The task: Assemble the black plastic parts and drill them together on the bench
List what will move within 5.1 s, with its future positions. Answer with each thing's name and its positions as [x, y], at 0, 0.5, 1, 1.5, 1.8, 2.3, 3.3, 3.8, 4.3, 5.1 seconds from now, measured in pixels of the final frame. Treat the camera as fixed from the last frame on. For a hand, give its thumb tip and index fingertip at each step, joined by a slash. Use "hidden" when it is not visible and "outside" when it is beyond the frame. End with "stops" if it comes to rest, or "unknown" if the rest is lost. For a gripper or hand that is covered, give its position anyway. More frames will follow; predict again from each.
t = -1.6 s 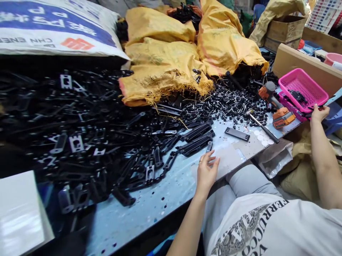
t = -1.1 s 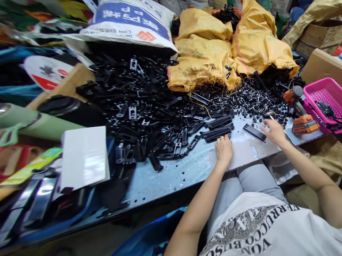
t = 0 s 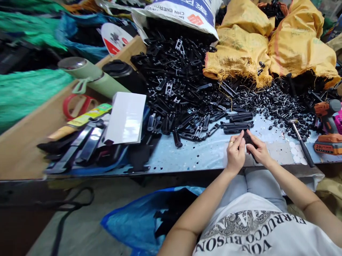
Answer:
flat black plastic plate: [251, 144] [251, 151] [246, 145] [241, 146] [241, 146] [237, 148] [246, 147] stops
short black plastic link: [244, 140] [242, 147] [237, 161] [233, 161] [233, 161] [235, 160] [238, 158] [240, 157] [240, 157] [241, 154]
long black plastic bar: hidden hidden hidden [270, 123] [250, 135] [259, 154] [271, 151] stops
left hand: [242, 140]/[244, 131] [251, 151]/[261, 146] [244, 148]/[247, 144] [245, 126]/[243, 119] [240, 127]/[237, 125] [251, 149]/[251, 143] [274, 126]/[276, 125] [225, 148]/[228, 144] [230, 146]/[233, 146] [258, 158]/[257, 146]
right hand: [248, 145]/[246, 130] [269, 97]/[271, 93] [277, 101]/[282, 95] [281, 129]/[271, 124] [270, 129]/[269, 122] [260, 157]/[263, 152] [277, 126]/[276, 123] [268, 135]/[266, 130] [263, 145]/[259, 142] [263, 155]/[259, 144]

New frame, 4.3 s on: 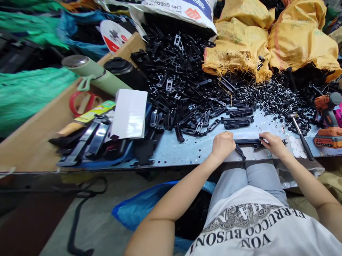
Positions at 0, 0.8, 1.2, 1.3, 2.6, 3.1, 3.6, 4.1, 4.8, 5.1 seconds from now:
flat black plastic plate: [247, 142] [247, 142] [247, 148] [251, 163] [235, 131] stops
long black plastic bar: [268, 144] [269, 144] [262, 150] [267, 165] hidden hidden hidden hidden hidden hidden
flat black plastic plate: hidden hidden hidden hidden [240, 104] [255, 142] [254, 142] [251, 138] [251, 141] [249, 144]
short black plastic link: hidden hidden hidden hidden [190, 129] [234, 146] [241, 135] [242, 136] [244, 147] [242, 149]
long black plastic bar: hidden hidden hidden hidden hidden hidden hidden hidden [288, 74] [291, 82]
left hand: [230, 141]/[233, 140] [257, 152]/[256, 141] [251, 147]/[244, 150] [250, 152]/[245, 159] [198, 129]/[196, 126] [227, 149]/[232, 143] [239, 139]/[242, 131] [241, 138]/[243, 128] [241, 149]/[249, 139] [248, 146]/[256, 143]
right hand: [263, 140]/[258, 136] [262, 150]/[258, 139] [264, 157]/[272, 150] [272, 170]/[274, 160] [242, 113]/[238, 107] [260, 147]/[259, 138] [251, 138]/[248, 128] [247, 143]/[246, 126] [286, 85]/[289, 79] [289, 88]/[292, 82]

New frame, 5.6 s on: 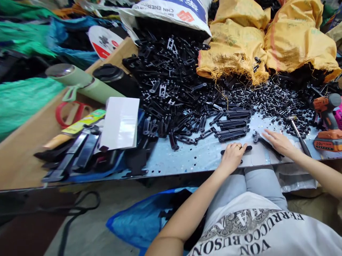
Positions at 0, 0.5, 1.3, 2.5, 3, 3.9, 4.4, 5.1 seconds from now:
flat black plastic plate: [238, 149] [237, 150] [236, 152] [249, 145] stops
short black plastic link: [238, 159] hidden hidden [244, 152] stops
long black plastic bar: [267, 144] [261, 155] [258, 153] [272, 151] stops
left hand: [241, 153]/[247, 145] [249, 151]/[252, 145] [252, 158]/[249, 147] [240, 134]/[241, 133] [233, 143]/[235, 143] [236, 145]/[238, 143] [238, 146]/[239, 141] [262, 154]/[259, 143]
right hand: [267, 142]/[263, 139] [261, 160]/[265, 155] [259, 155]/[261, 153] [282, 105]/[280, 103] [279, 108]/[276, 107] [260, 115]/[259, 114] [266, 140]/[264, 140] [264, 152]/[261, 142]

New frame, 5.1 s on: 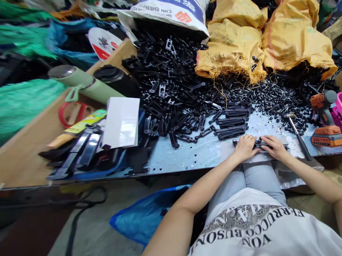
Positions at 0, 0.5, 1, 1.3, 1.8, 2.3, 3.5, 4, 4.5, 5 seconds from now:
flat black plastic plate: [247, 142] [249, 143] [251, 194] [251, 182] [229, 137] [227, 142] stops
long black plastic bar: [269, 146] [267, 144] [272, 195] [261, 177] hidden hidden hidden hidden hidden hidden
flat black plastic plate: hidden hidden hidden hidden hidden [228, 81] [258, 140] [252, 143] [246, 145] [247, 151]
short black plastic link: hidden hidden hidden hidden hidden [180, 82] [229, 144] [238, 148] [235, 147] [240, 154]
left hand: [261, 150]/[257, 140] [257, 149]/[253, 141] [241, 190]/[253, 192] [243, 195]/[250, 164] [240, 146]/[238, 134] [199, 83]/[198, 82] [238, 149]/[237, 150] [242, 148]/[243, 139] [237, 146]/[237, 136] [240, 157]/[249, 149]
right hand: [262, 148]/[259, 139] [265, 148]/[266, 140] [272, 181]/[270, 185] [244, 153]/[236, 142] [228, 87]/[226, 86] [227, 83]/[226, 83] [255, 143]/[256, 131] [249, 148]/[243, 135] [244, 150]/[240, 136] [293, 84]/[289, 87]

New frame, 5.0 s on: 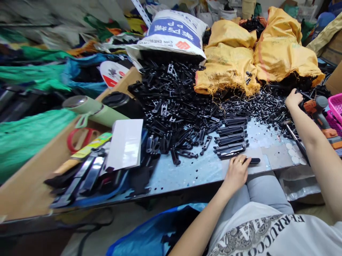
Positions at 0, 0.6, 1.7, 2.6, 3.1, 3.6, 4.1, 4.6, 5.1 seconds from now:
flat black plastic plate: [250, 161] [245, 158] [238, 163] [254, 159] [254, 159] [257, 157] [255, 157] [251, 159] [255, 158]
short black plastic link: [239, 164] [245, 172] [245, 172] [245, 172] [245, 172] [245, 172] [245, 172] [249, 172] [246, 183]
long black plastic bar: [302, 95] [262, 127] [262, 161] [275, 164] stops
left hand: [243, 168]/[251, 159] [240, 145]/[239, 137] [256, 168]/[253, 158] [263, 126]/[264, 125] [260, 123]/[264, 122] [266, 121]/[265, 118] [265, 125]/[264, 123] [238, 157]/[236, 154] [240, 164]/[243, 160]
right hand: [287, 92]/[284, 95] [275, 138]/[270, 129] [264, 165]/[265, 160] [268, 126]/[267, 127] [266, 155]/[264, 155] [267, 159]/[261, 155] [266, 158]/[262, 155] [266, 159]/[263, 156] [271, 161]/[269, 151]

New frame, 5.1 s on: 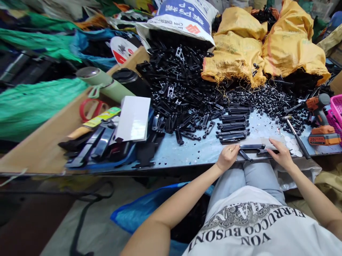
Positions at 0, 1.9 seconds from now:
flat black plastic plate: [252, 146] [232, 148]
left hand: [238, 150]/[241, 147] [241, 117]/[237, 112]
right hand: [267, 150]/[266, 140] [309, 112]/[314, 117]

